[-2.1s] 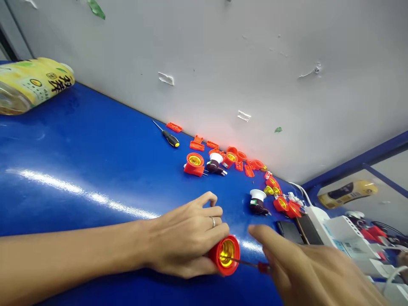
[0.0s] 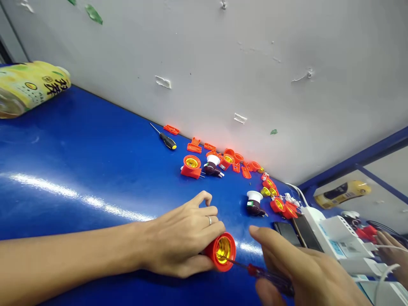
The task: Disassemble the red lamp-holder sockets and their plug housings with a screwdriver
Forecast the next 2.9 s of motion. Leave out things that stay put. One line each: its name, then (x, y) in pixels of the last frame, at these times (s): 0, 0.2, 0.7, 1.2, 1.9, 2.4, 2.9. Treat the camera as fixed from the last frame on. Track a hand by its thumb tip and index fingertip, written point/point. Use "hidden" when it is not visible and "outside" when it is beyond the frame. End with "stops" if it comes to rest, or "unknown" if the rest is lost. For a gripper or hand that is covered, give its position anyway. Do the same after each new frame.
screwdriver with dark red translucent handle: (253, 270) (253, 266) (258, 260) (308, 242) (260, 222) (259, 234) hidden
red lamp socket with brass thread: (223, 251) (223, 251) (225, 247) (224, 219) (221, 215) (222, 218) (223, 228)
red plug housing shell with holes: (208, 250) (208, 250) (210, 245) (217, 244) stops
left hand: (217, 254)/(212, 249) (218, 254)/(212, 249) (222, 246)/(221, 241) (219, 223)/(224, 210) (212, 220)/(222, 211) (215, 219)/(225, 211) (216, 229)/(227, 222)
right hand: (267, 280)/(251, 236) (263, 263)/(253, 248) (269, 260)/(252, 244) (304, 238)/(307, 226) (263, 225)/(264, 225) (267, 242)/(264, 238) (274, 236)/(259, 248)

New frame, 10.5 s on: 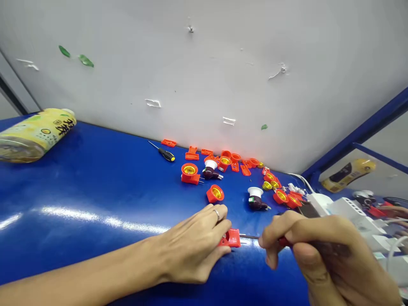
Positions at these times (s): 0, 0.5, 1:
screwdriver with dark red translucent handle: (264, 239) (278, 249) (269, 236)
left hand: (224, 247)/(226, 245) (223, 248)/(227, 249) (220, 253)/(233, 232)

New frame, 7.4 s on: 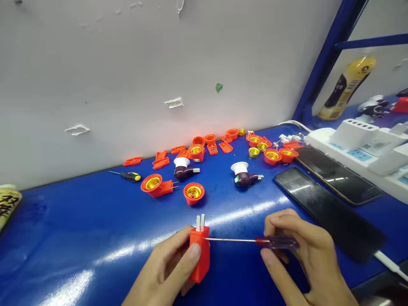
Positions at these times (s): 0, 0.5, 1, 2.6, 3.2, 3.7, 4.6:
screwdriver with dark red translucent handle: (263, 242) (266, 257) (266, 249) hidden (196, 268) (189, 255) (208, 251)
red plug housing shell with holes: hidden (203, 255) hidden (211, 255) (200, 261) (197, 270) (204, 252)
right hand: (274, 243)/(275, 218) (276, 244)/(266, 218) (281, 238)/(278, 222) unknown

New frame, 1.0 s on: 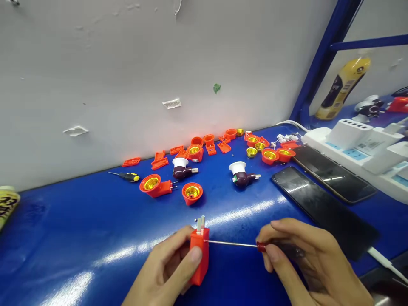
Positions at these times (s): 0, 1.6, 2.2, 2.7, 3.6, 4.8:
screwdriver with dark red translucent handle: (261, 247) hidden (192, 266) (186, 254) (204, 249) (198, 263)
red plug housing shell with holes: hidden (209, 254) (197, 260) (195, 269) (201, 251) (197, 257)

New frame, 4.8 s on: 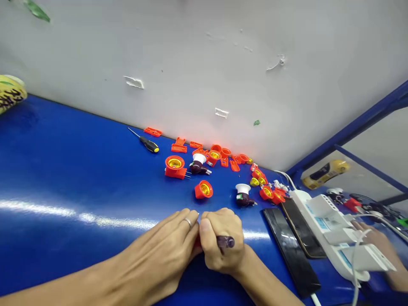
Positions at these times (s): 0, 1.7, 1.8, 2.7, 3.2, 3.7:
screwdriver with dark red translucent handle: (221, 241) hidden hidden (214, 236) (221, 241) (249, 224)
red plug housing shell with holes: (198, 242) (198, 224) (200, 220) (192, 210) (195, 208) (202, 244)
left hand: (183, 246)/(201, 249) (198, 231)/(204, 217) (199, 220)/(207, 214) (200, 198)/(205, 219) (202, 198)/(199, 218) (210, 260)/(208, 221)

